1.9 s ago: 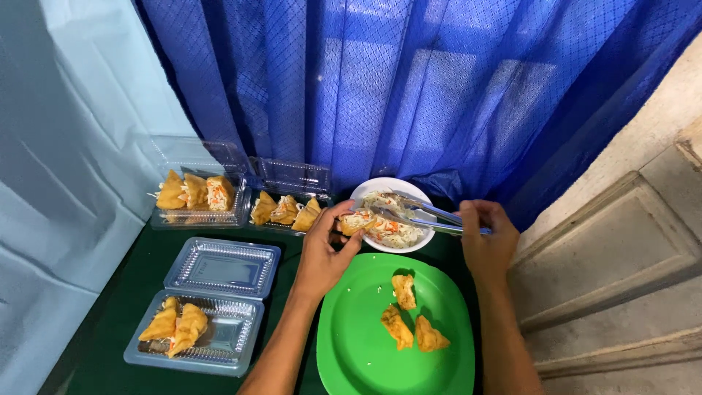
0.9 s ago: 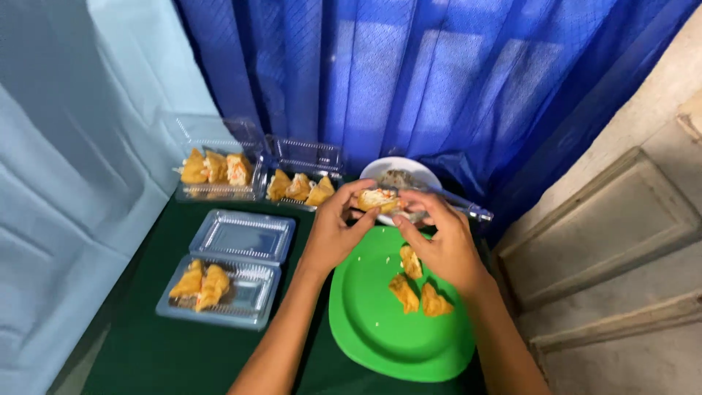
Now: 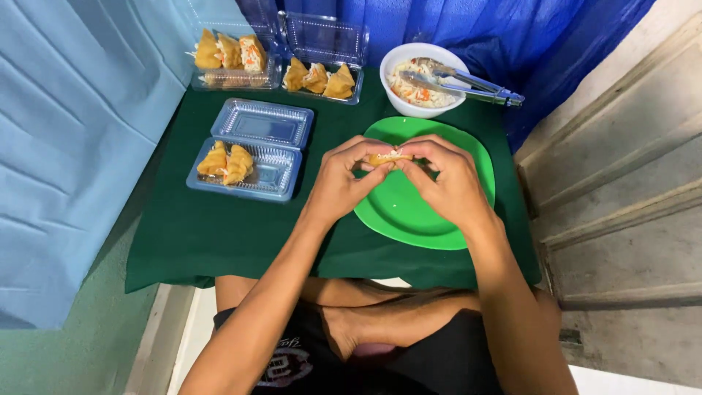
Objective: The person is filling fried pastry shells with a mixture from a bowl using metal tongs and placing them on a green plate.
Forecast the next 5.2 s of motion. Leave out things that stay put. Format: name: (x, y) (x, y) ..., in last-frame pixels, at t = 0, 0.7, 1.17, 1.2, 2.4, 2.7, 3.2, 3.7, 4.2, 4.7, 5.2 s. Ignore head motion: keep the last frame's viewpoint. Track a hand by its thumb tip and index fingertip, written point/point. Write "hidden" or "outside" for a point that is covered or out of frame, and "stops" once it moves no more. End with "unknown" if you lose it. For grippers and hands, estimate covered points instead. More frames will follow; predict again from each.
metal tongs: (463, 84) (463, 84) (463, 84) (463, 84) (463, 84) (463, 84) (463, 84) (463, 84) (467, 79) (467, 62) (498, 59)
stuffed fried pastry shell: (387, 158) (410, 146) (419, 115) (418, 112) (406, 102) (406, 110) (404, 113) (405, 110) (397, 98) (382, 87) (379, 89)
left hand: (391, 168)/(393, 151) (406, 154)/(412, 146) (409, 127)/(418, 113) (409, 125)/(419, 111) (408, 106)/(416, 71) (402, 107)/(406, 85) (404, 115)/(408, 103) (397, 112)/(403, 100) (396, 117)/(394, 92) (384, 101)/(378, 84) (383, 99)/(375, 85)
right hand: (401, 166)/(397, 155) (425, 153)/(418, 143) (423, 129)/(423, 105) (424, 125)/(422, 104) (421, 107)/(415, 103) (417, 111)/(412, 104) (413, 116)/(410, 108) (418, 106)/(413, 106) (478, 78)/(478, 74) (479, 64)/(506, 37) (516, 49)/(530, 39)

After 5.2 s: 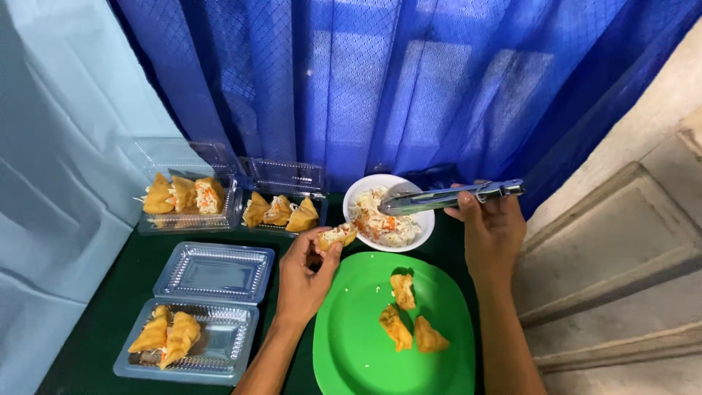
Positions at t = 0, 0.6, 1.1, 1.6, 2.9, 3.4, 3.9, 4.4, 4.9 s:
metal tongs: (451, 196) (423, 205) (442, 197) (433, 205) (421, 211) (422, 207) (414, 212) (426, 205) (441, 199)
left hand: (342, 247)/(333, 232) (346, 246)/(339, 233) (349, 248)/(342, 234) (351, 255)/(345, 234) (355, 257)/(348, 232) (353, 255)/(345, 231) stops
right hand: (465, 195)/(476, 184) (428, 206)/(443, 190) (459, 196)/(472, 188) (455, 197)/(459, 188) (443, 197)/(450, 199) (448, 191)/(451, 196) (437, 195)/(443, 198) (453, 190)/(458, 197) (467, 185)/(474, 193)

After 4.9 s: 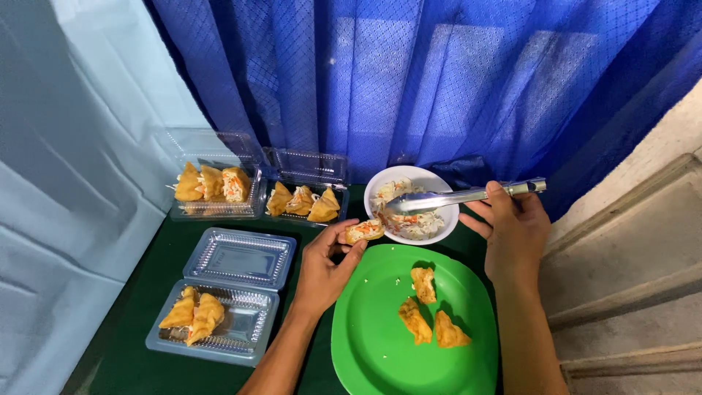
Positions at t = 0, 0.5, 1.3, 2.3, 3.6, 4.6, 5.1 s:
metal tongs: (464, 196) (448, 202) (446, 206) (445, 207) (442, 212) (455, 207) (442, 211)
stuffed fried pastry shell: (363, 232) (360, 230) (344, 215) (322, 214) (361, 231) stops
left hand: (368, 247)/(361, 224) (363, 243)/(356, 219) (351, 226)/(343, 209) (328, 221)/(318, 208) (371, 246)/(364, 222) stops
right hand: (494, 182)/(500, 192) (472, 192)/(489, 194) (467, 200)/(486, 199) (468, 198)/(487, 198) (471, 201)/(489, 193) (487, 195)/(504, 191) (472, 198)/(489, 194)

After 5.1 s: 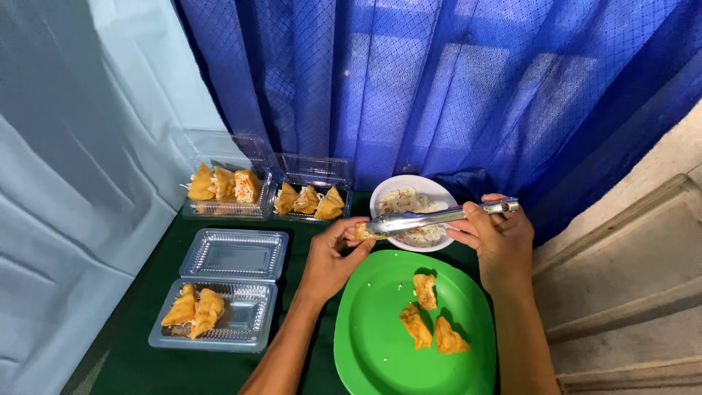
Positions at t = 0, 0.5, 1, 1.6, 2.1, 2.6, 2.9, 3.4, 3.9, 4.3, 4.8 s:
metal tongs: (443, 216) (439, 217) (446, 214) (459, 213) (441, 226) stops
stuffed fried pastry shell: (366, 232) (365, 231) (369, 231) (369, 229) (366, 229) (369, 235) (377, 254) (389, 299) (391, 318) (395, 314) (409, 331)
left hand: (375, 246)/(369, 223) (377, 247)/(370, 221) (375, 246)/(369, 222) (374, 245)/(367, 221) (372, 244)/(366, 222) (374, 251)/(368, 227) (378, 272)/(374, 247) (382, 324)/(374, 271) (381, 335)/(387, 326) (385, 337)/(394, 314) (393, 342)/(394, 336)
right hand: (472, 204)/(488, 201) (467, 203)/(482, 201) (475, 202)/(491, 201) (480, 207)/(500, 204) (491, 215)/(490, 214) (473, 224)/(479, 221) (403, 283)/(404, 247) (400, 318)/(399, 288) (400, 326)/(400, 305) (405, 324)/(405, 297) (414, 335)/(412, 301)

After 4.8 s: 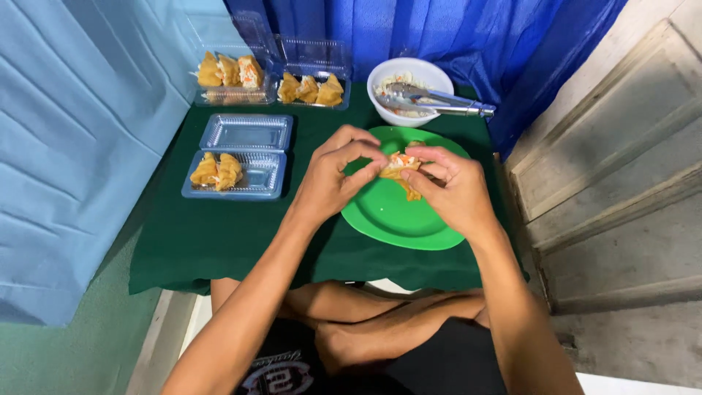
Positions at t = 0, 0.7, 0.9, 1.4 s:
stuffed fried pastry shell: (400, 166) (406, 168) (403, 164) (382, 148)
left hand: (385, 167)/(386, 162) (392, 182)/(397, 155) (389, 172)/(398, 161) (372, 160)/(378, 146)
right hand: (405, 177)/(404, 147) (413, 181)/(420, 162) (408, 178)/(413, 162) (389, 164)/(395, 135)

